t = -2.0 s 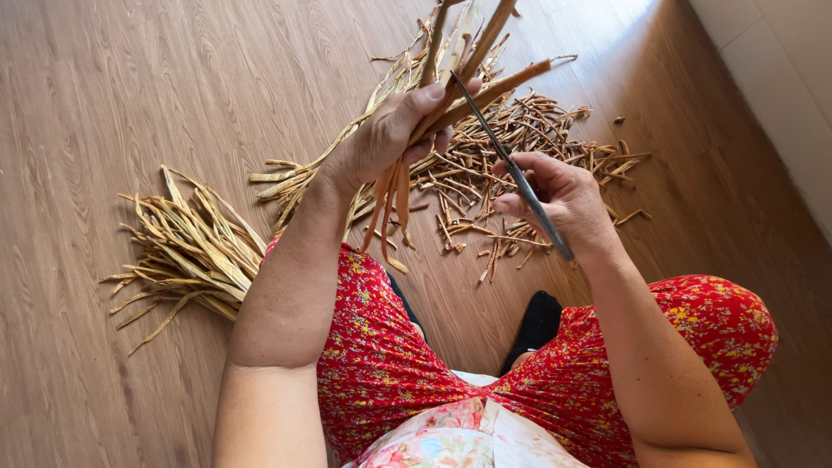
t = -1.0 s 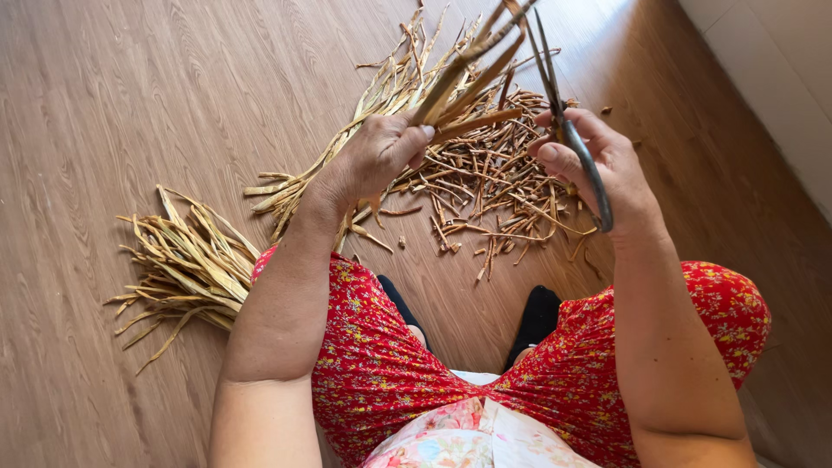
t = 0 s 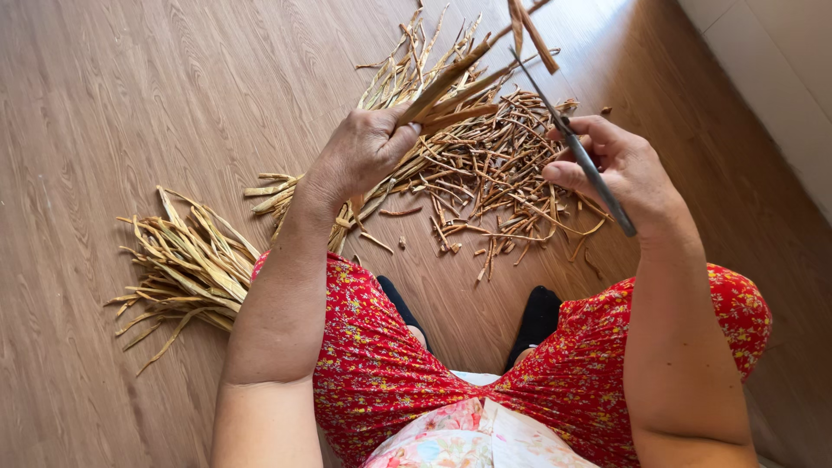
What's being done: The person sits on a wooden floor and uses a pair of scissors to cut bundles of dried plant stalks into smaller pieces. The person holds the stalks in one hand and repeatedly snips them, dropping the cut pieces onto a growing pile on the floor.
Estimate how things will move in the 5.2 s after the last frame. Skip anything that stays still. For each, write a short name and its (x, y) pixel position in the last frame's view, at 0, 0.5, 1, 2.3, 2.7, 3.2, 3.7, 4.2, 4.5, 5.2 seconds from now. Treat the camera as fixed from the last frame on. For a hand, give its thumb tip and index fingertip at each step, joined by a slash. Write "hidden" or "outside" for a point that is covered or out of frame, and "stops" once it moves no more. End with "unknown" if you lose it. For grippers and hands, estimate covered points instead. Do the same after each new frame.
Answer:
metal scissors with gray handles: (568, 133) (618, 103) (588, 113) hidden hidden hidden (674, 168) (637, 161) (624, 159) (618, 117)
bundle of dried stalks: (406, 124) (396, 119) (403, 132) (533, 156) (339, 240) (229, 288) hidden hidden hidden hidden
bundle of dried stalks: hidden hidden hidden hidden hidden hidden hidden hidden (368, 151) (353, 143)
left hand: (413, 125)/(425, 104) (405, 117)/(417, 110) (412, 132)/(422, 144) (509, 191)/(518, 173) (227, 214)/(198, 185) (282, 309)/(260, 318) (305, 230)/(296, 222) (357, 198)/(317, 152) (342, 190)/(330, 168) (350, 175)/(346, 157)
right hand: (548, 173)/(552, 135) (579, 131)/(589, 111) (570, 129)/(564, 114) (670, 122)/(637, 128) unknown

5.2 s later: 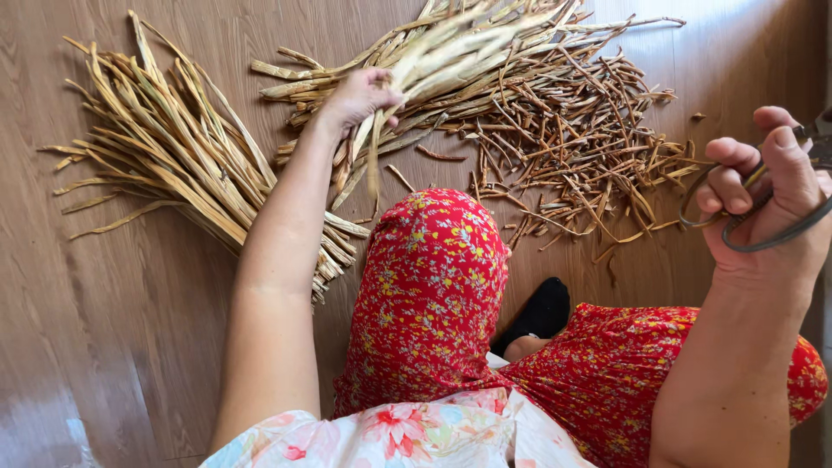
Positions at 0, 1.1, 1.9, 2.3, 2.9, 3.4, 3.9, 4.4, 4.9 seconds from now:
metal scissors with gray handles: (786, 169) (760, 167) (677, 214) (797, 201) outside (802, 168) outside outside outside
bundle of dried stalks: (410, 72) (596, 106) (662, 176) (772, 164) (642, 177) (635, 173) (629, 169) (646, 184) (619, 166)
left hand: (396, 110)/(394, 85) outside/(616, 19) (668, 106)/(716, 153) (680, 153)/(627, 175) (661, 206)/(653, 195) (661, 196)/(669, 180) (650, 183)/(652, 168) (655, 214)/(655, 190) (636, 197)/(636, 187)
right hand: (782, 139)/(769, 134) (639, 211)/(743, 131) (635, 225)/(711, 199) (748, 182)/(792, 168) outside (717, 172)/(756, 140) (796, 174)/outside (740, 168)/(818, 156) outside

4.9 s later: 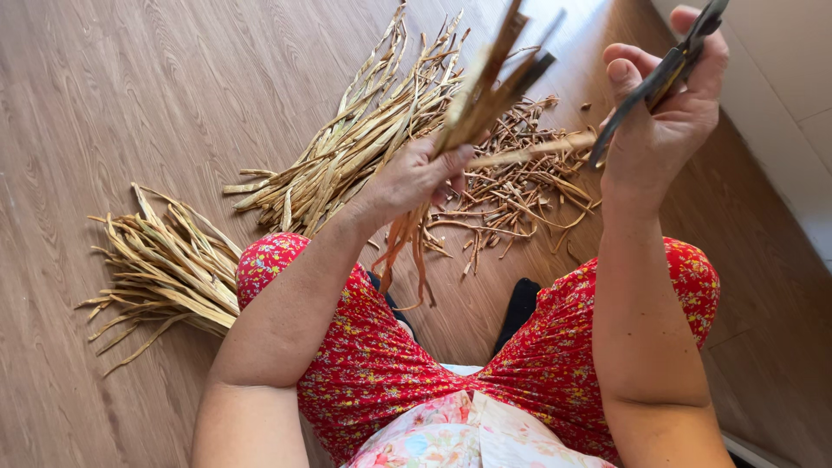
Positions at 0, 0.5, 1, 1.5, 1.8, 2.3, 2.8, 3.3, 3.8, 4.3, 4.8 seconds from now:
metal scissors with gray handles: (676, 62) (585, 70) (614, 69) (523, 112) (497, 120) (521, 104) (506, 120) (507, 127) (531, 103) (527, 106) (512, 100)
bundle of dried stalks: (452, 137) (478, 137) (445, 133) (340, 98) (336, 103) (340, 105) (357, 115) (351, 111) (351, 111) (363, 121) (395, 114)
left hand: (469, 154)/(482, 149) (485, 164)/(481, 122) (462, 147)/(469, 137) (366, 88)/(371, 79) (366, 105)/(372, 98) (370, 106)/(377, 96) (390, 123)/(397, 109) (381, 119)/(384, 115) (381, 122)/(386, 121) (395, 132)/(400, 130) (417, 115)/(428, 114)
right hand: (616, 63)/(674, 30) (527, 94)/(575, 71) (565, 86)/(604, 49) (509, 146)/(502, 103) (498, 145)/(481, 123) (503, 138)/(500, 114) (483, 157)/(490, 116) (486, 160)/(489, 134) (505, 137)/(511, 118) (509, 132)/(508, 119) (490, 124)/(487, 102)

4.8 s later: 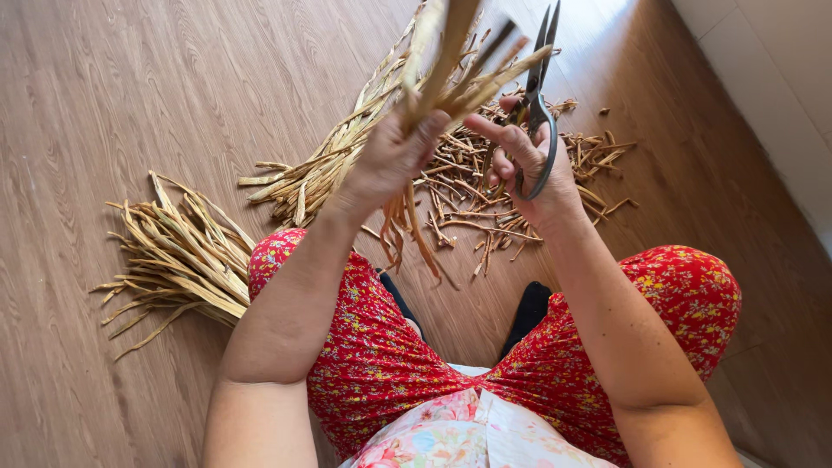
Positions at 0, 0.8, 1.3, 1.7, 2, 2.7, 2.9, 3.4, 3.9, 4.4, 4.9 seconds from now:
metal scissors with gray handles: (536, 104) (611, 89) (562, 125) (471, 182) (431, 228) (516, 149) (514, 148) (533, 140) (506, 150) stops
bundle of dried stalks: (419, 114) (528, 133) (482, 140) (391, 118) (374, 127) (396, 82) (403, 91) (379, 85) (395, 97) (385, 94) (395, 98)
left hand: (441, 116)/(451, 116) (485, 150)/(467, 114) (447, 65)/(474, 69) outside outside (417, 71)/(433, 74) (425, 82)/(439, 79) (399, 68)/(416, 64) (426, 98)/(434, 89) (413, 77)/(422, 78) (427, 93)/(431, 94)
right hand: (513, 127)/(509, 106) (546, 109)/(573, 66) (480, 178)/(520, 121) (445, 237)/(453, 188) (439, 271)/(428, 225) (505, 198)/(504, 143) (504, 186)/(503, 146) (538, 180)/(512, 137) (519, 181)/(485, 155) (513, 185)/(486, 159) (496, 188)/(487, 160)

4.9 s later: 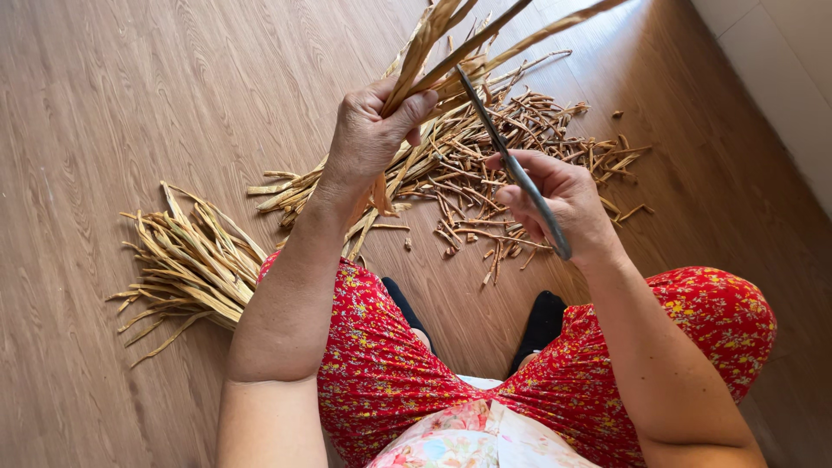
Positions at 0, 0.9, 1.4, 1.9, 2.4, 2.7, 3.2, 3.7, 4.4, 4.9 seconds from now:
metal scissors with gray handles: (508, 159) (523, 142) (588, 119) (585, 122) (582, 121) (574, 120) (531, 126) (538, 123) (657, 118) (609, 122)
bundle of dried stalks: (400, 101) (371, 103) (393, 112) (394, 117) (402, 124) (385, 116) (405, 131) (438, 88) (502, 134) (325, 233)
left hand: (432, 96)/(437, 97) (397, 79)/(418, 83) (423, 114)/(434, 115) (427, 116)/(434, 113) (432, 122)/(445, 134) (400, 94)/(430, 112) (418, 116)/(450, 139) (453, 66)/(479, 85) (457, 177)/(461, 160) unknown
right hand: (501, 192)/(492, 163) (520, 157)/(502, 155) (562, 137)/(566, 111) (556, 151)/(557, 123) (553, 141)/(554, 133) (566, 132)/(548, 135) (531, 137)/(508, 147) (490, 162)/(508, 124) (663, 107)/(652, 105) (621, 111)/(614, 103)

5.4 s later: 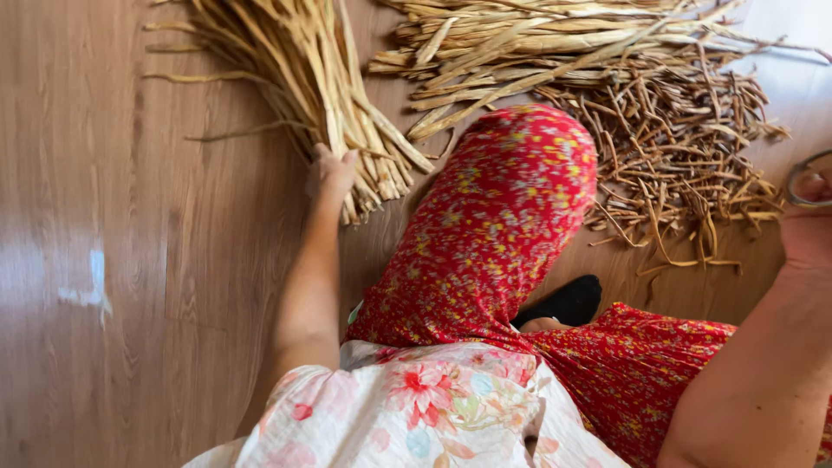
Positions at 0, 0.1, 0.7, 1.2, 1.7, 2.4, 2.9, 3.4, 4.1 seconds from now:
metal scissors with gray handles: (825, 195) (824, 199) outside outside outside outside outside outside outside
bundle of dried stalks: hidden hidden hidden hidden (530, 12) (559, 1) outside (762, 40) outside
left hand: (353, 151)/(317, 150) (353, 146)/(306, 140) (477, 58)/(481, 27) (468, 40)/(476, 20) (483, 49)/(483, 10) (512, 22)/(515, 0) outside outside (797, 94)/outside

